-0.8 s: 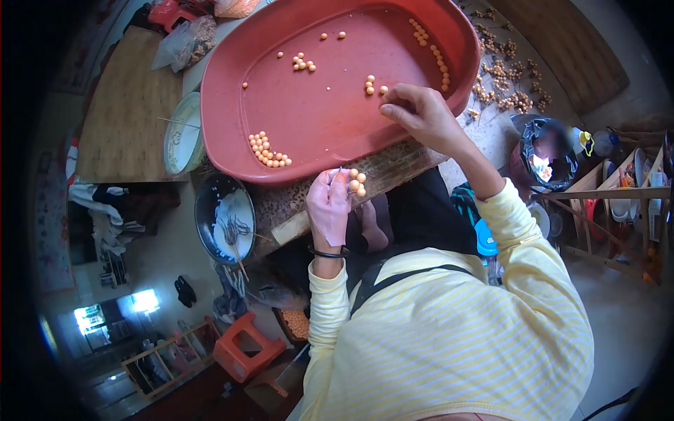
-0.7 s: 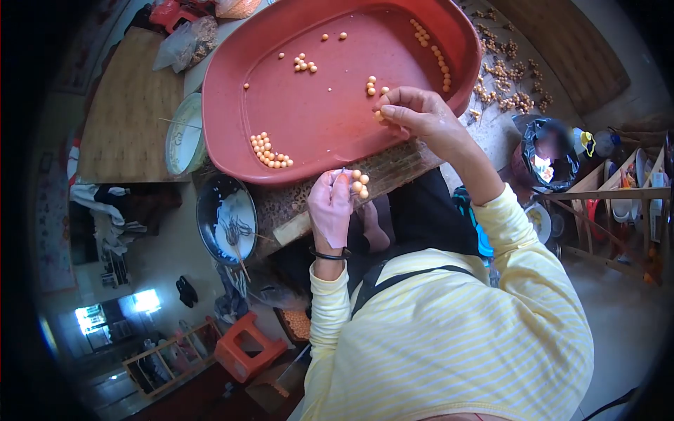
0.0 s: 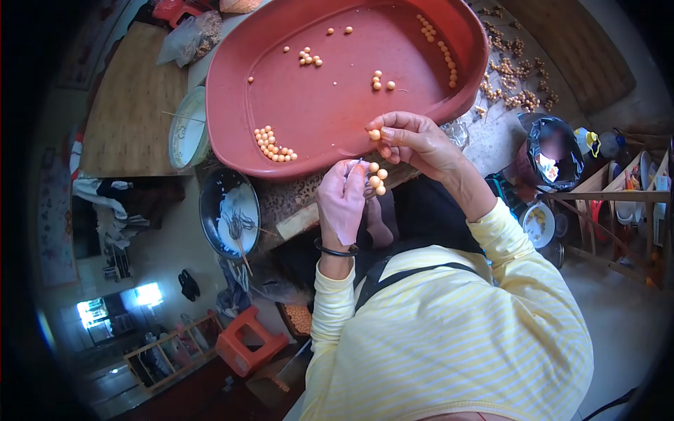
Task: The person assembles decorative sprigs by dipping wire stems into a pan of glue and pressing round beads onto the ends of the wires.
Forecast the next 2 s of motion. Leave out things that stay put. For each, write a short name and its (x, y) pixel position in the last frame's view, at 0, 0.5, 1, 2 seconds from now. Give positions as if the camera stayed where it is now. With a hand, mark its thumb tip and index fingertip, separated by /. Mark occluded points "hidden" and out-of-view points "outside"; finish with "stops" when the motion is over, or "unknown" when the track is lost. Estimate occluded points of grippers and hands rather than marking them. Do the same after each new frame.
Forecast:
round orange bead: (375, 135) (372, 149) (369, 150) (366, 153)
right hand: (385, 134)/(372, 127) (380, 149)/(372, 143) (379, 150)/(371, 145) (374, 154)/(370, 149)

